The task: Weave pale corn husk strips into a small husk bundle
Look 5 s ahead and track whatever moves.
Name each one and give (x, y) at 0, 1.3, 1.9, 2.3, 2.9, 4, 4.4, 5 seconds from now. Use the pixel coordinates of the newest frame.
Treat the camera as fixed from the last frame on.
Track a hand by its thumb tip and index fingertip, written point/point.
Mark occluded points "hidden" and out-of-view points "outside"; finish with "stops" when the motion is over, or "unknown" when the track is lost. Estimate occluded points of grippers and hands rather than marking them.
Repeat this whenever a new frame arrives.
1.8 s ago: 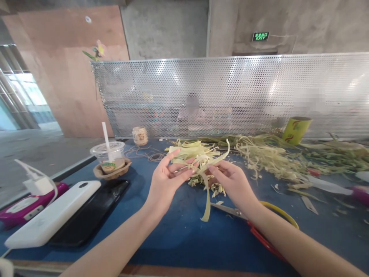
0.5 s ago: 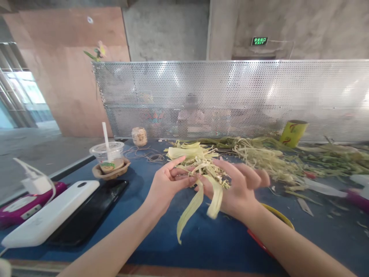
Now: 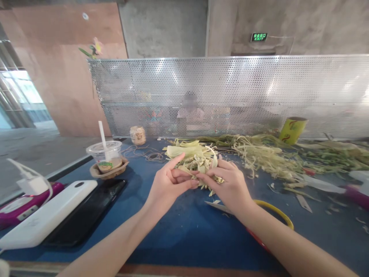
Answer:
small knotted bundle of pale corn husk strips: (197, 175) (198, 171) (194, 177) (200, 183) (194, 184) (201, 185) stops
left hand: (201, 180)/(182, 153) (200, 179)/(175, 155) (202, 180)/(176, 154) (204, 183)/(179, 159) (206, 184)/(200, 175) (203, 186)/(183, 161) (202, 190)/(184, 159) (206, 190)/(183, 158)
right hand: (200, 172)/(206, 182) (205, 166)/(201, 167) (200, 183)/(188, 171) (199, 171)/(196, 178) (207, 189)/(195, 199) (212, 184)/(217, 186) (209, 185)/(213, 187) (207, 186)/(212, 190)

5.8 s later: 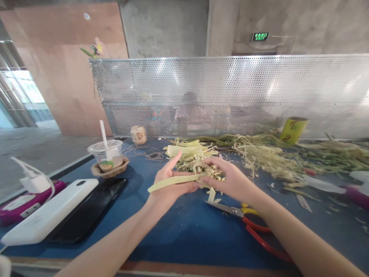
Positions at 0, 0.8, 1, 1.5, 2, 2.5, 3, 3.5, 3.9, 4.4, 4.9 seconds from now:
small knotted bundle of pale corn husk strips: (199, 178) (202, 176) (201, 177) (201, 166) (200, 169) stops
left hand: (204, 184)/(180, 153) (201, 182)/(186, 156) (204, 184)/(187, 156) (191, 174)/(184, 154) (194, 176)/(189, 157) (202, 176)/(168, 151) (201, 178)/(165, 149) (198, 175)/(166, 148) (196, 174)/(165, 146) (197, 175)/(168, 145) (198, 175)/(170, 142)
right hand: (202, 178)/(200, 165) (207, 179)/(205, 170) (205, 182)/(201, 173) (215, 156)/(207, 165) (198, 180)/(196, 161) (199, 181)/(197, 177) (197, 181)/(196, 177) (198, 175)/(197, 172) (197, 175)/(195, 173) (198, 173)/(193, 172) (198, 177)/(196, 174)

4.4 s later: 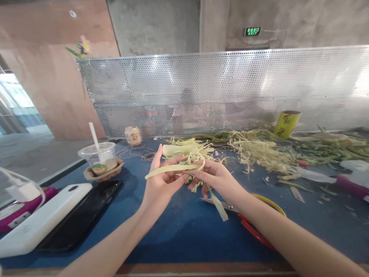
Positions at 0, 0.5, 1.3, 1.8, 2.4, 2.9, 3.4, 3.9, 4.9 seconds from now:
small knotted bundle of pale corn husk strips: (192, 169) (194, 170) (194, 170) (195, 172) (197, 170) (199, 171) (199, 171) (199, 168) (198, 167)
left hand: (190, 174)/(161, 145) (191, 174)/(162, 142) (190, 173)/(165, 145) (189, 170)/(172, 150) (190, 174)/(170, 147) (190, 175)/(170, 145) (193, 176)/(169, 145) (191, 172)/(168, 145) (186, 166)/(178, 151)
right hand: (191, 172)/(186, 171) (192, 176)/(190, 173) (193, 176)/(190, 170) (193, 180)/(189, 175) (199, 178)/(196, 171) (199, 182)/(196, 175) (197, 184)/(194, 172) (193, 185)/(190, 173) (198, 171)/(196, 165)

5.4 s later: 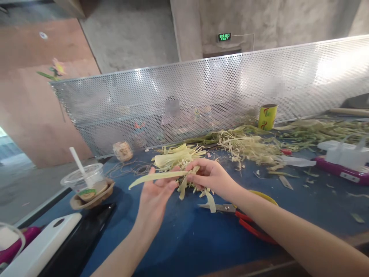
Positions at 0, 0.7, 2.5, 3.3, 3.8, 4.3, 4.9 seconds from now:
small knotted bundle of pale corn husk strips: (186, 175) (179, 180) (170, 179) (169, 178) (173, 180) (172, 180) (179, 183)
left hand: (173, 177)/(150, 165) (178, 178)/(149, 164) (173, 176)/(159, 164) (175, 178)/(156, 162) (176, 182)/(158, 163) (179, 184)/(158, 161) (183, 187)/(162, 164)
right hand: (186, 178)/(186, 174) (183, 186)/(184, 177) unknown

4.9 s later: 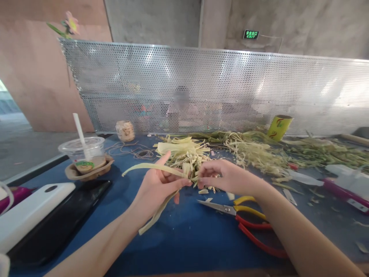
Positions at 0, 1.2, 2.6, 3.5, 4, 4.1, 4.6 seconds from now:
left hand: (191, 179)/(168, 151) (199, 189)/(155, 149) (189, 170)/(170, 149) (186, 171)/(158, 140) (188, 170)/(157, 139) (192, 176)/(163, 145) (190, 181)/(166, 147)
right hand: (198, 182)/(198, 181) (188, 177)/(191, 178) (195, 161)/(191, 160) (183, 184)/(188, 183) (190, 170)/(191, 180) (190, 171)/(191, 180) (187, 178)/(191, 181)

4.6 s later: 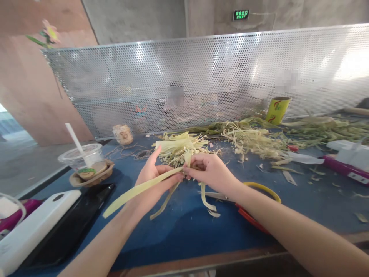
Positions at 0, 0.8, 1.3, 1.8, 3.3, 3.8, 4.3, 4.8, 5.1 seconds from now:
small knotted bundle of pale corn husk strips: (185, 167) (179, 169) (175, 166) (179, 167) (184, 165) (181, 167) (177, 168) (177, 166) (180, 169)
left hand: (185, 174)/(160, 145) (185, 171)/(159, 143) (178, 164)/(152, 146) (184, 165)/(153, 145) (188, 181)/(151, 144) (185, 168)/(161, 144) (179, 165)/(165, 150) (176, 166)/(156, 145) (180, 168)/(160, 146)
right hand: (182, 172)/(186, 174) (186, 168)/(181, 159) (184, 169)/(177, 164) (181, 172)/(180, 168) (185, 163)/(190, 167) (187, 168)/(186, 163) (187, 177)/(183, 177) (183, 165)/(184, 167) (181, 165)/(193, 160)

